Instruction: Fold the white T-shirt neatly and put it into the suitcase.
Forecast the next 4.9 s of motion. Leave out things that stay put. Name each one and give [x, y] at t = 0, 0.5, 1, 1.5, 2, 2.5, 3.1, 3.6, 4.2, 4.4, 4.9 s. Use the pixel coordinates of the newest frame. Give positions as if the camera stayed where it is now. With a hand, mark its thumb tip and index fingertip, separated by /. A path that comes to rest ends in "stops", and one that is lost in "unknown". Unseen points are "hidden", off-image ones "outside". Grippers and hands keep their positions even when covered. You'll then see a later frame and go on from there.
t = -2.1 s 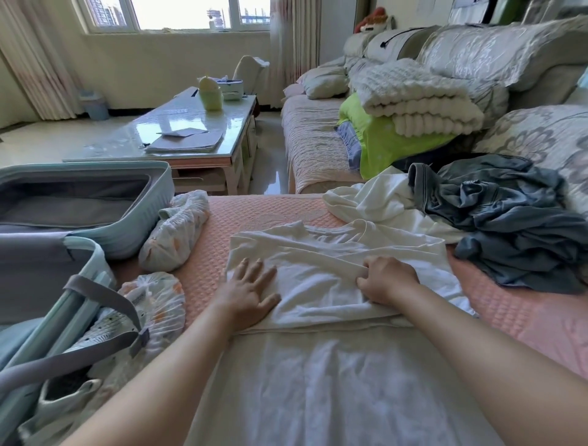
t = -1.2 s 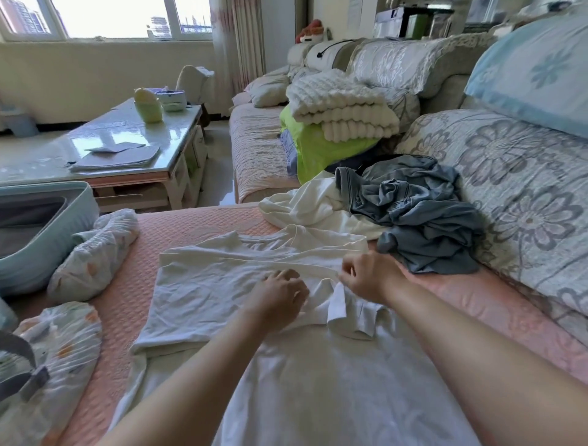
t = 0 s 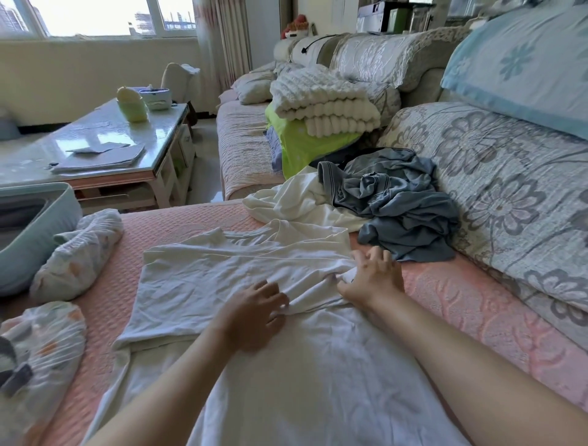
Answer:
white T-shirt: [271, 331] [277, 331] [279, 317] [273, 328] [266, 335] [251, 343] [260, 319] [255, 327] [259, 382] [256, 423] outside
left hand: [283, 314]/[286, 305] [262, 276]/[273, 279] [260, 245]/[256, 249] [267, 314]/[270, 292] [230, 325]/[237, 302] [136, 345]/[145, 333] [165, 260]/[167, 261] [174, 298]/[177, 277] [227, 372]/[221, 331] [280, 412]/[273, 361] outside
right hand: [339, 276]/[356, 258] [360, 266]/[352, 255] [336, 257]/[341, 256] [325, 296]/[305, 270] [315, 290]/[316, 278] [218, 310]/[212, 301] [223, 274]/[216, 256] [230, 279]/[233, 257] [304, 347]/[308, 310] [344, 388]/[320, 346] outside/[430, 409]

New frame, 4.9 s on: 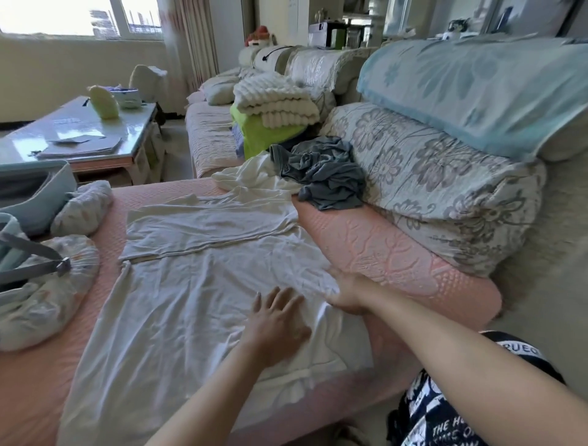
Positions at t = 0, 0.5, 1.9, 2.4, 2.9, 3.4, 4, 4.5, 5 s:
white T-shirt: [216, 294] [194, 298] [221, 239] [222, 225] [218, 221] [204, 261] [200, 275] [205, 276] [212, 275]
left hand: [311, 329]/[302, 293] [290, 323]/[279, 312] [169, 228]/[172, 230] [211, 211]/[213, 201] [175, 244]/[183, 246] [158, 315]/[159, 307] [231, 303]/[227, 303] [220, 303]/[223, 308] [92, 301]/[89, 307]
right hand: [323, 296]/[323, 267] [311, 265]/[294, 255] [263, 197]/[269, 197] [256, 203]/[249, 184] [230, 258]/[217, 232] [225, 282]/[227, 285] [299, 263]/[304, 261] [301, 261]/[296, 233] [189, 339]/[176, 303]

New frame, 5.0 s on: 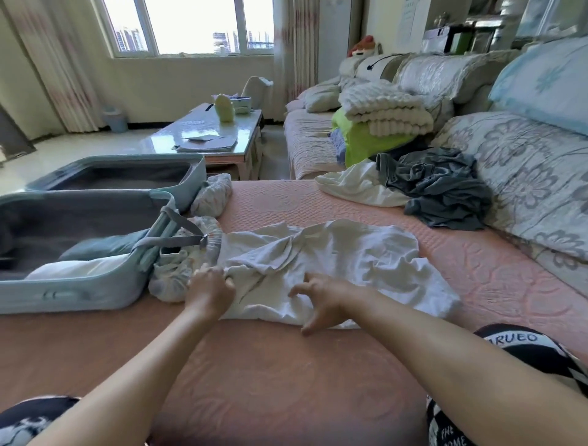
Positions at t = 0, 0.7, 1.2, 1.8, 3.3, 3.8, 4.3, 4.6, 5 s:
white T-shirt: [326, 274] [311, 280] [304, 281] [315, 289] [298, 275] [301, 277] [303, 278] [305, 279] [289, 274]
left hand: [226, 276]/[222, 280] [242, 279]/[260, 262] [218, 211]/[222, 209] [267, 237]/[269, 232] [372, 277]/[363, 256] [337, 283]/[324, 262] [394, 302]/[390, 281] [428, 296]/[427, 291] [347, 269]/[346, 263]
right hand: [302, 330]/[290, 294] [304, 253]/[294, 251] [301, 220]/[300, 224] [324, 230]/[317, 224] [414, 261]/[423, 269] [389, 275]/[386, 251] [407, 295]/[403, 267] [444, 278]/[426, 269] [387, 279]/[384, 242]

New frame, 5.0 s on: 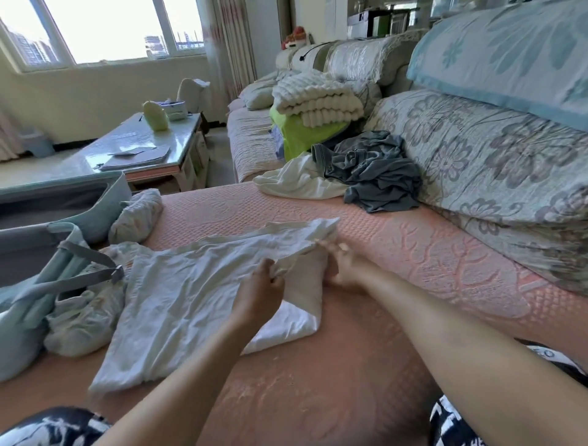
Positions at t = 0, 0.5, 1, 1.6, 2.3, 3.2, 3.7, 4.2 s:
white T-shirt: [216, 294] [207, 300] [212, 303] [221, 308] [238, 290] [262, 283] [264, 281] [291, 276]
left hand: [276, 277]/[277, 271] [239, 296]/[219, 305] [227, 280]/[212, 265] [247, 266]/[242, 247] [295, 271]/[307, 275] [234, 281]/[247, 273] [207, 310]/[185, 311] [280, 254]/[278, 249]
right hand: [325, 279]/[318, 239] [260, 267]/[255, 251] [243, 277]/[244, 251] [251, 249]/[254, 233] [289, 218]/[283, 221] [275, 268]/[277, 249] [232, 329]/[226, 304] [291, 258]/[286, 236]

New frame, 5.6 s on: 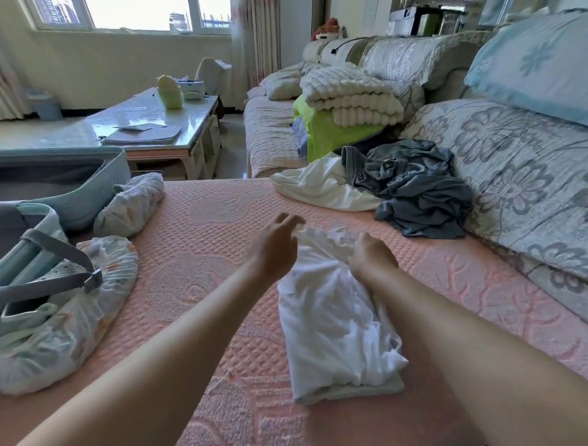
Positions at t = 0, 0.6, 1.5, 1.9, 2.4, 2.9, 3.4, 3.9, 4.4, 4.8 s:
white T-shirt: [333, 313] [330, 312] [329, 317] [327, 309] [334, 309] [326, 306] [321, 307] [323, 306] [319, 296] [317, 295]
left hand: [296, 236]/[304, 219] [332, 312]/[326, 276] [309, 393]/[301, 398] [293, 394]/[314, 372] [292, 275]/[299, 269] [319, 298]/[325, 289] [313, 344]/[311, 293] [305, 352]/[306, 301] [289, 265]/[284, 259] [281, 262]/[282, 268]
right hand: [356, 256]/[363, 244] [341, 294]/[337, 281] [381, 377]/[349, 336] [381, 380]/[352, 347] [369, 280]/[367, 271] [356, 267]/[364, 253] [333, 320]/[333, 289] [352, 350]/[343, 304] [344, 264]/[358, 257] [346, 254]/[353, 265]

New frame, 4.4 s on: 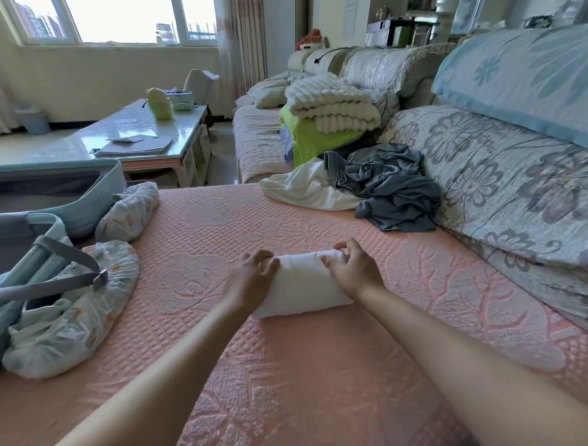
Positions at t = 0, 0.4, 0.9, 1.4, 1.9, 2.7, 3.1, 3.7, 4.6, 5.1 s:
white T-shirt: [303, 284] [302, 284] [302, 281] [301, 281] [280, 290] [271, 295] [268, 296] [191, 323] [83, 272] outside
left hand: [276, 258]/[272, 254] [269, 256]/[270, 262] [265, 254]/[270, 241] [270, 288]/[278, 254] [239, 306]/[259, 266] [269, 269]/[254, 282] [248, 294]/[245, 264] [182, 346]/[185, 315] [63, 288]/[68, 244] outside
right hand: [323, 255]/[336, 249] [327, 247]/[332, 257] [338, 244]/[342, 245] [324, 289]/[314, 255] [290, 304]/[298, 277] [272, 286]/[270, 258] [267, 307]/[258, 253] [203, 339]/[204, 294] [110, 276]/[89, 239] outside

